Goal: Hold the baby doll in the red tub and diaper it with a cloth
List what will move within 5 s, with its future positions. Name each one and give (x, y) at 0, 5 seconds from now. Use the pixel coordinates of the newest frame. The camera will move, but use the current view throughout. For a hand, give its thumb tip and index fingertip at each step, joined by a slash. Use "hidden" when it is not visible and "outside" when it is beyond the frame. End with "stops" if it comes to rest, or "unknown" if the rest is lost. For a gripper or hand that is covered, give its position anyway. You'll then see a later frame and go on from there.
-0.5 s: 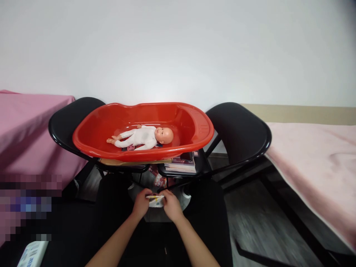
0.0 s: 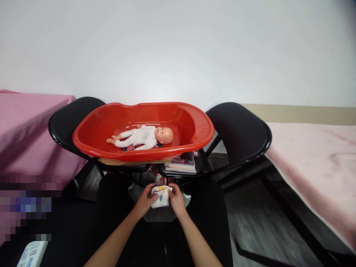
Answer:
left hand: (158, 196)/(156, 186) (151, 188)/(148, 188)
right hand: (169, 190)/(169, 186) (157, 203)/(156, 201)

